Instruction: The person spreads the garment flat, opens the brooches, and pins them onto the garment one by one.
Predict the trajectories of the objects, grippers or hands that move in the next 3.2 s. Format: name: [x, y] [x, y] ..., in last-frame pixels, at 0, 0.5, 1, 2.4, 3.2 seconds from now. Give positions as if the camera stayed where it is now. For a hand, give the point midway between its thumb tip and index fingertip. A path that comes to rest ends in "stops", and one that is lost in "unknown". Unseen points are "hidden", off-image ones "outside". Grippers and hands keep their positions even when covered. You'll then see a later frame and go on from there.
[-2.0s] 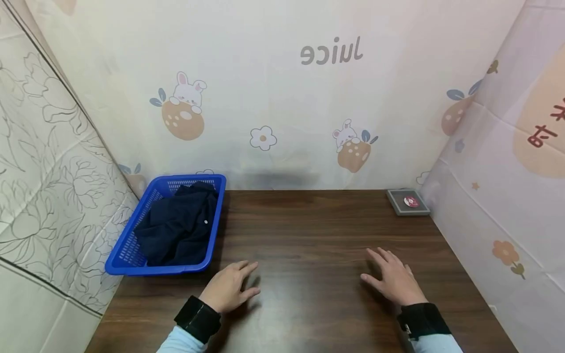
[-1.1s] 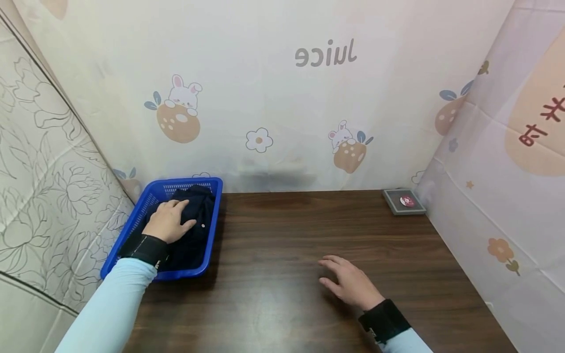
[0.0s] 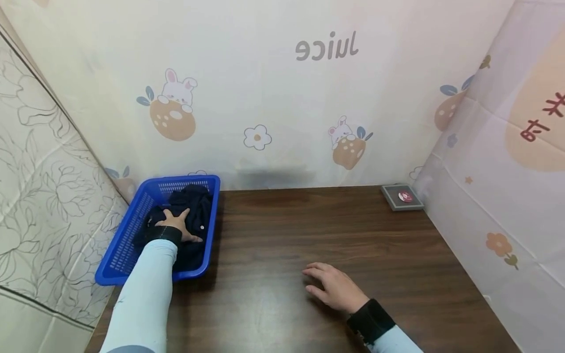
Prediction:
navy button-up shirt: [184, 227] [188, 226] [190, 225] [185, 222] [201, 185]
left hand: [201, 224] [200, 226] [197, 223] [164, 203] [160, 166]

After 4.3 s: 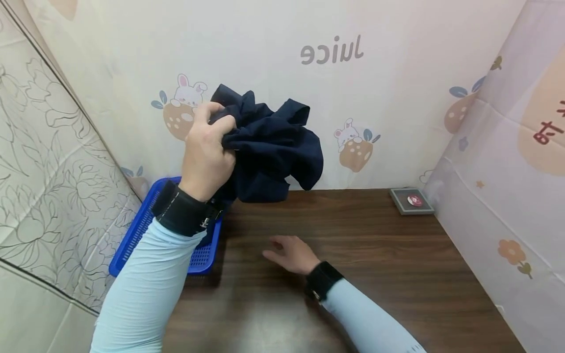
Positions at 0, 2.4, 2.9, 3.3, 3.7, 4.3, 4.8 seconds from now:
navy button-up shirt: [265, 149] [250, 154] [266, 173] [276, 202] [292, 231] [303, 255] [302, 267]
left hand: [237, 132] [214, 139] [232, 159] [254, 193] [269, 225] [285, 253] [299, 267]
right hand: [274, 248] [275, 188] [307, 205] [322, 218] [348, 230] [371, 257] [366, 269]

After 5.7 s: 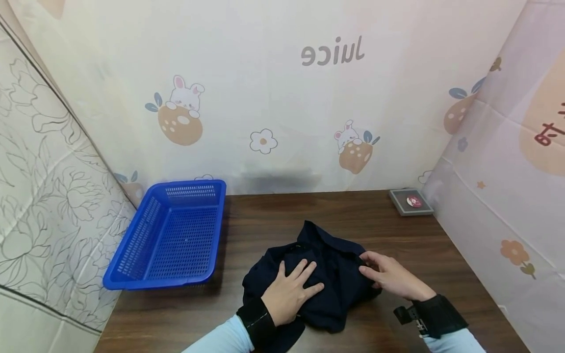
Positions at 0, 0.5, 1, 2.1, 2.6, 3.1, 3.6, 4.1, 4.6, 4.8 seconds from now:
navy button-up shirt: [314, 278] [310, 283] [310, 283] [304, 286] [302, 286] [299, 279] [306, 270] [312, 270] [308, 280] [306, 286]
left hand: [321, 300] [314, 292] [279, 242] [271, 260] [272, 254] [268, 234] [268, 218] [261, 217] [264, 232] [266, 246]
right hand: [368, 265] [375, 242] [346, 249] [330, 274] [332, 268] [337, 242] [349, 221] [356, 217] [346, 242] [343, 264]

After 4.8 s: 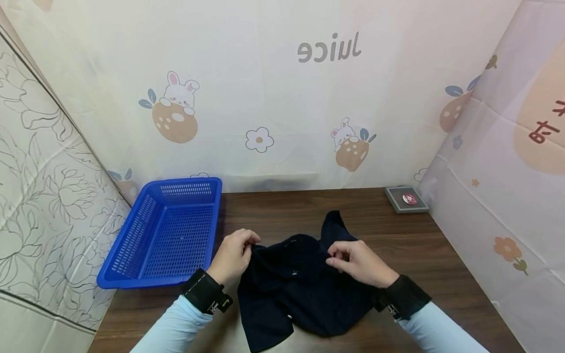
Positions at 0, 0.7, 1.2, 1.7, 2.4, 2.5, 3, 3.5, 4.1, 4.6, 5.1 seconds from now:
navy button-up shirt: [302, 284] [306, 285] [307, 284] [307, 284] [309, 280] [310, 275] [312, 263] [311, 252] [311, 245] [307, 245] [305, 251]
left hand: [262, 244] [255, 265] [257, 296] [256, 296] [234, 254] [228, 247] [213, 220] [225, 187] [237, 173] [239, 173] [244, 179]
right hand: [339, 262] [346, 265] [334, 239] [330, 244] [367, 209] [375, 205] [398, 201] [415, 190] [406, 175] [390, 175] [372, 184]

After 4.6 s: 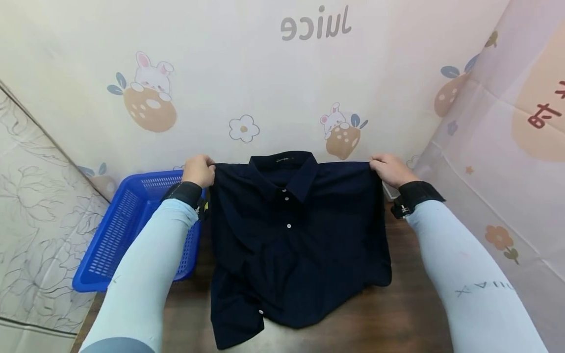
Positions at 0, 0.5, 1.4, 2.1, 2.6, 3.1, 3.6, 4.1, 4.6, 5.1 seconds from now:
left hand: [222, 165] [229, 171] [228, 180] [238, 187] [247, 185] [252, 217] [233, 265] [230, 268] [235, 255] [240, 269]
right hand: [382, 165] [364, 174] [358, 172] [347, 181] [343, 184] [353, 203] [369, 246] [367, 269] [363, 267] [356, 280]

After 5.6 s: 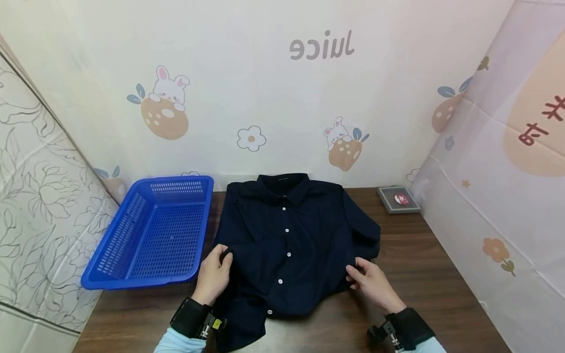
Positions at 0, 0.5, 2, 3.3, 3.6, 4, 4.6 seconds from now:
left hand: [238, 255] [222, 243] [254, 293] [231, 279] [230, 267] [223, 278] [226, 315]
right hand: [357, 269] [366, 252] [365, 280] [364, 267] [366, 255] [371, 256] [379, 305]

